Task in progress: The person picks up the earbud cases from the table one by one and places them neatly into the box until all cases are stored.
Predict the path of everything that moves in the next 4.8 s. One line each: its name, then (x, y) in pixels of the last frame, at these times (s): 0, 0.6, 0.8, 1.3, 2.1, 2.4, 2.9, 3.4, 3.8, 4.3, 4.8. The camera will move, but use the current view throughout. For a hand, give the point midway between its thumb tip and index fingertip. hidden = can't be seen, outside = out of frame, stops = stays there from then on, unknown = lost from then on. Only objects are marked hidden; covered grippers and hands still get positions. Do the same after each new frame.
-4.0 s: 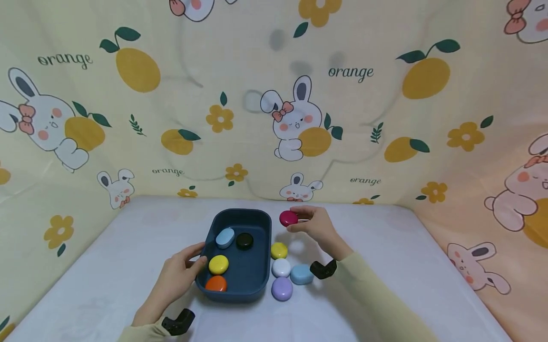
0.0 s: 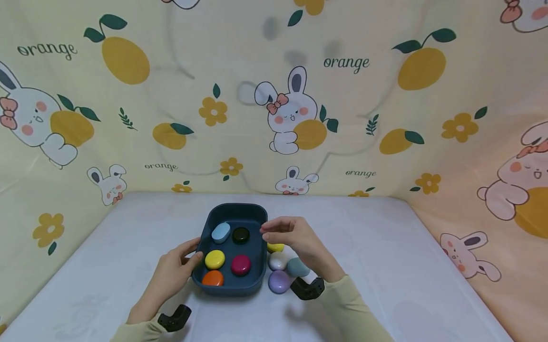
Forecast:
light blue oval earbud case: (298, 267) (298, 267) (298, 267) (298, 267) (301, 266) (301, 266) (300, 266) (303, 259) (305, 252) (286, 236) (246, 235)
right hand: (268, 231) (284, 228) (296, 230) (306, 248) (305, 260) (304, 264) (303, 266) (306, 257) (308, 250) (289, 235) (252, 234)

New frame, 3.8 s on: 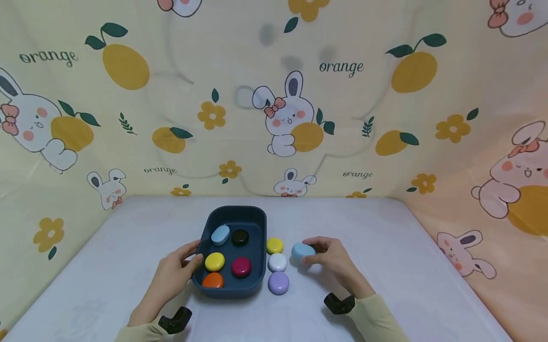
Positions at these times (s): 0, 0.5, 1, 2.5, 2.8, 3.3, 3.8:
light blue oval earbud case: (303, 252) (285, 237) (246, 237) (237, 250) stops
right hand: (306, 251) (288, 236) (251, 235) (260, 222) (280, 219) (287, 227) (284, 232)

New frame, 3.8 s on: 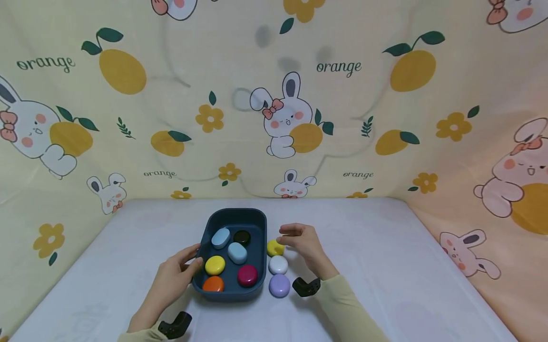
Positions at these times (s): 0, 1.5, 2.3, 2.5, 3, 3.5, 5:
yellow round earbud case: (275, 248) (276, 248) (275, 246) (277, 243) (282, 226) (248, 242) (235, 285)
right hand: (284, 233) (278, 243) (279, 242) (281, 238) (284, 223) (251, 240) (265, 230)

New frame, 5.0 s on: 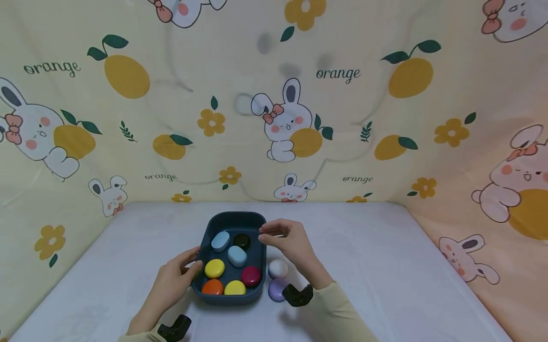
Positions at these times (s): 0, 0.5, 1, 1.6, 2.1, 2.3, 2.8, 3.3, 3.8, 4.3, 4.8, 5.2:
white round earbud case: (277, 269) (277, 269) (277, 269) (277, 269) (277, 269) (277, 269) (277, 269) (278, 268) (283, 259) (280, 239) (239, 258) (234, 267)
right hand: (265, 233) (282, 229) (286, 250) (291, 256) (288, 261) (286, 263) (283, 267) (282, 268) (286, 258) (283, 240) (245, 258) (238, 267)

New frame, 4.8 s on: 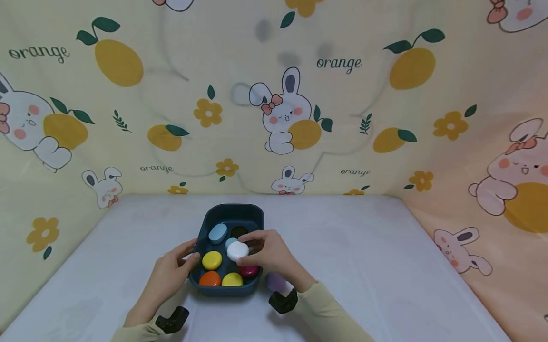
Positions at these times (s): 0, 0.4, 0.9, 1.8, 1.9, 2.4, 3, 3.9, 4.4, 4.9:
white round earbud case: (237, 251) (232, 260) (229, 266) stops
right hand: (243, 251) (236, 260) (243, 251) (283, 226) (284, 228) (288, 242) (282, 258) (275, 277) (277, 283) (279, 273)

